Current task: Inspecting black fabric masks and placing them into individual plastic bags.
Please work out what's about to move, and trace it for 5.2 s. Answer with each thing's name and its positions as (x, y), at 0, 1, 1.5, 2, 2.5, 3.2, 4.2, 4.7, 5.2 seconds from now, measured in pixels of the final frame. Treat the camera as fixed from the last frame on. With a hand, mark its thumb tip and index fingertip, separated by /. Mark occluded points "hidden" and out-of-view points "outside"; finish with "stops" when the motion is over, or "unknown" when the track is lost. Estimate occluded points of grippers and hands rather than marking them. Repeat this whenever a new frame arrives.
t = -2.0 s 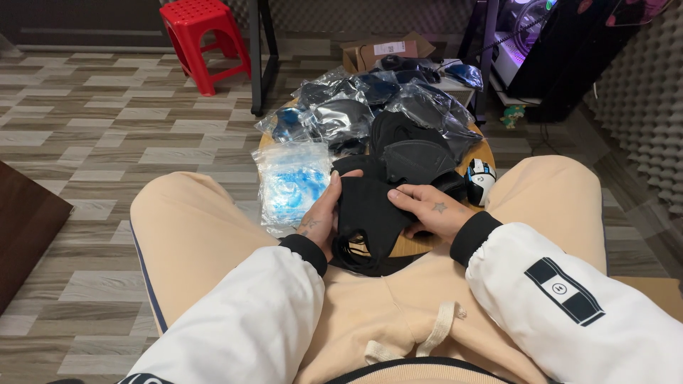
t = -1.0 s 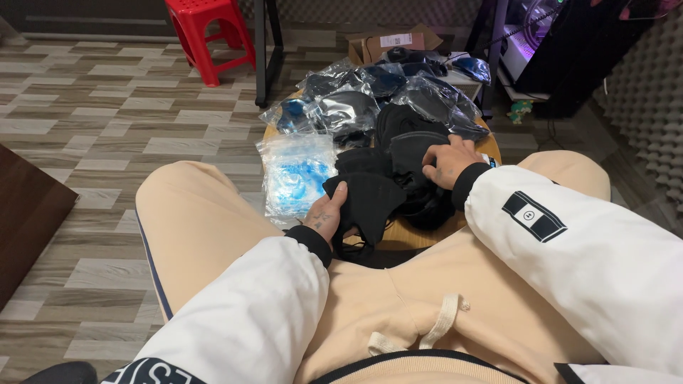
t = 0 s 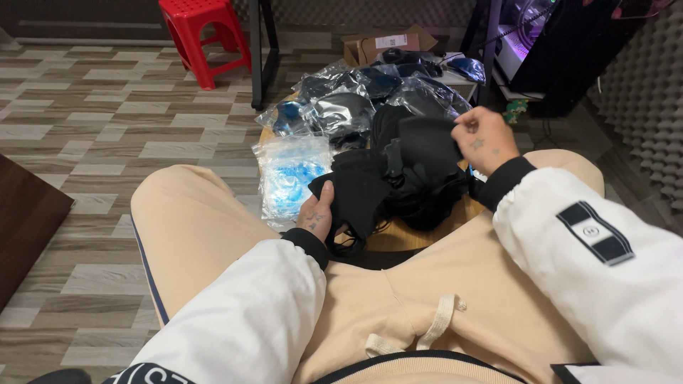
stack of black fabric masks: (354, 203) (366, 221) (372, 213) (371, 209) (372, 206) (358, 206) (359, 207) (353, 204) (363, 216)
black fabric mask: (429, 147) (374, 205) (374, 206) (373, 205) hidden hidden hidden hidden hidden
black fabric mask: hidden (419, 157) (419, 157) (419, 157) (419, 157) (419, 157) (420, 157) (416, 172) (370, 205)
left hand: (337, 177)/(327, 189) (349, 175)/(353, 184) (349, 170)/(353, 181) (336, 165)/(357, 161) (345, 165)/(359, 169) (340, 185)/(330, 192) (351, 183)/(335, 191) (338, 181)/(327, 189) (344, 182)/(340, 187)
right hand: (457, 131)/(454, 128) (397, 191)/(401, 188) (397, 185)/(395, 194) (394, 182)/(391, 200) (393, 178)/(392, 192) (423, 169)/(422, 165) (448, 153)/(449, 142) (431, 158)/(429, 152) (388, 188)/(390, 181)

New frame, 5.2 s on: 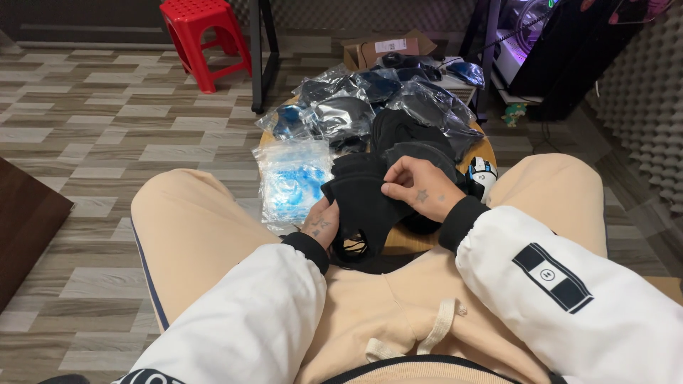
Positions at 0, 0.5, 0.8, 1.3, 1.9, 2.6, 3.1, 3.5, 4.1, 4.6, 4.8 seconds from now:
stack of black fabric masks: (361, 219) (364, 215) (366, 213) (367, 210) (365, 209) (361, 208) (357, 207) (349, 206) (361, 216) (366, 217) (369, 216)
black fabric mask: (420, 155) (420, 155) (420, 155) (420, 155) (420, 155) (420, 155) (423, 159) (408, 177) (366, 204) (368, 209) (369, 209)
left hand: (342, 185)/(338, 190) (340, 162)/(342, 182) (343, 173)/(342, 189) (332, 164)/(357, 161) (347, 183)/(342, 193) (351, 183)/(340, 192) (341, 181)/(331, 190) (333, 177)/(323, 187) (347, 183)/(343, 189) (350, 169)/(348, 188) (349, 178)/(347, 193)
right hand: (385, 191)/(388, 184) (389, 189)/(393, 182) (388, 185)/(387, 188) (387, 182)/(381, 198) (394, 174)/(397, 183) (428, 170)/(431, 157) (450, 146)/(449, 140) (419, 154)/(415, 153) (387, 187)/(390, 181) (379, 189)/(383, 180) (385, 182)/(389, 187)

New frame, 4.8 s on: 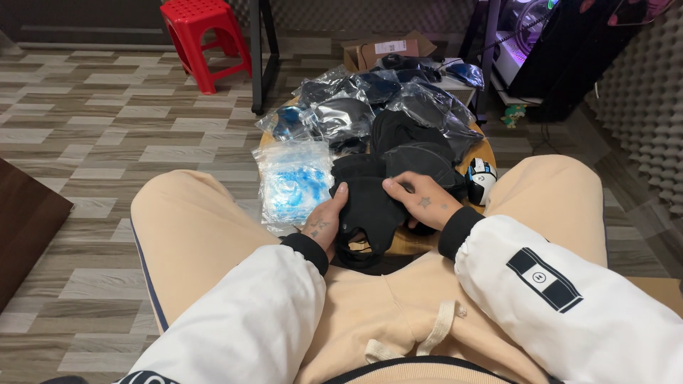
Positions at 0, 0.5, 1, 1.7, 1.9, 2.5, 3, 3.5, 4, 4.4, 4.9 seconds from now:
stack of black fabric masks: (369, 217) (368, 213) (374, 210) (407, 182) (417, 181) (413, 182) (413, 182) (413, 185) (411, 173) (420, 144) (395, 179)
clear plastic bag: (293, 186) (293, 186) (293, 186) (293, 186) (293, 186) (299, 177) (300, 175) (301, 180) (321, 186) (364, 195) (370, 197)
left hand: (350, 179)/(347, 194) (334, 167)/(355, 165) (362, 195)/(353, 190) (324, 188)/(320, 185) (301, 189)/(288, 186) (265, 186)/(250, 178) (277, 176)/(269, 169) (294, 167)/(288, 167) (312, 158)/(308, 156) (351, 183)/(346, 179) (378, 188)/(370, 180)
right hand: (386, 182)/(389, 188) (383, 182)/(382, 203) (388, 177)/(391, 186) (415, 167)/(422, 166) (432, 168)/(434, 168) (428, 172)/(429, 173) (430, 173)/(431, 174) (428, 175)/(429, 172) (427, 155)/(429, 149) (433, 128)/(434, 120) (400, 176)/(390, 158)

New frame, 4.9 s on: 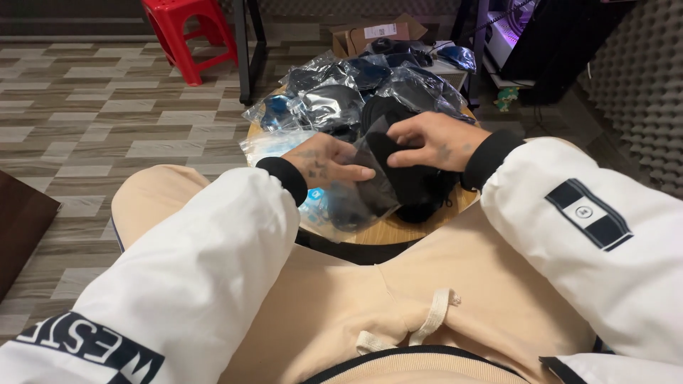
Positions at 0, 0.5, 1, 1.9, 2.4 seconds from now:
stack of black fabric masks: (386, 165) (371, 168) (377, 137) (347, 133) (386, 134)
clear plastic bag: (354, 183) (360, 173) (368, 145) (355, 125) (389, 129)
left hand: (368, 175)/(360, 167) (378, 159)/(367, 147) (346, 140)/(335, 129) (336, 126)/(332, 130) (352, 128)/(355, 132)
right hand: (391, 162)/(381, 143) (397, 166)/(389, 154) (406, 148)/(407, 147) (447, 126)/(442, 123) (410, 149)/(408, 150)

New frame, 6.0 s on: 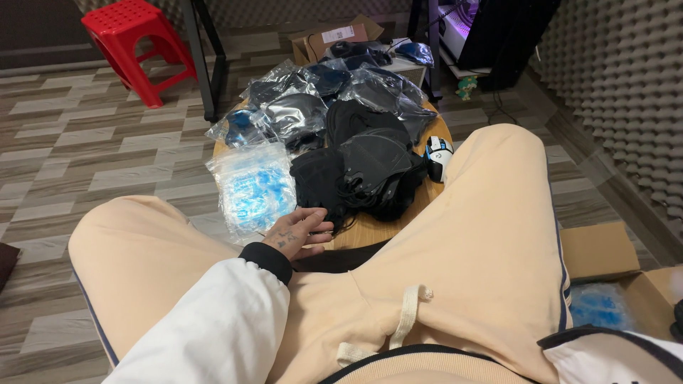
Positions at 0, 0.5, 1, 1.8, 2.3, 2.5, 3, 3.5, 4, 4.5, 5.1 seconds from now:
black fabric mask: (377, 160) (377, 160) (377, 160) (377, 160) (377, 160) (370, 150) (388, 146) (341, 211) (319, 210) stops
left hand: (323, 210)/(322, 212) (322, 214)/(322, 215) (322, 215)/(320, 214) (324, 216)/(323, 216) (324, 218)/(325, 218) (325, 218)/(325, 217) (320, 198)/(317, 199) (333, 199)/(334, 201) (310, 199)/(299, 208) stops

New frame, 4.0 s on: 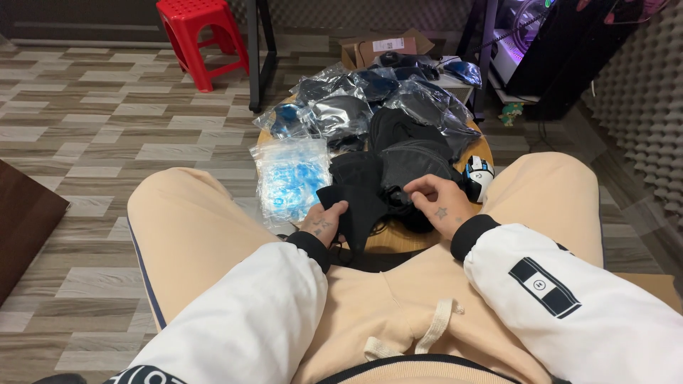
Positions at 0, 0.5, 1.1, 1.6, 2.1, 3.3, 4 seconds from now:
black fabric mask: (353, 210) (355, 210) (356, 211) (357, 213) (354, 211) (365, 220) (368, 214)
black fabric mask: (414, 162) (414, 162) (414, 162) (418, 166) (430, 159) (374, 213) (373, 207)
left hand: (347, 199)/(333, 206) (349, 198)/(334, 205) (348, 200)/(334, 206) (348, 201)/(334, 207) (347, 199)/(334, 204) (354, 179)/(343, 198) (338, 175)/(349, 168)
right hand: (414, 196)/(407, 190) (427, 192)/(420, 182) (430, 186)/(427, 178) (445, 176)/(455, 164) (464, 156)/(466, 153) (400, 204)/(405, 199) (398, 191)/(389, 203)

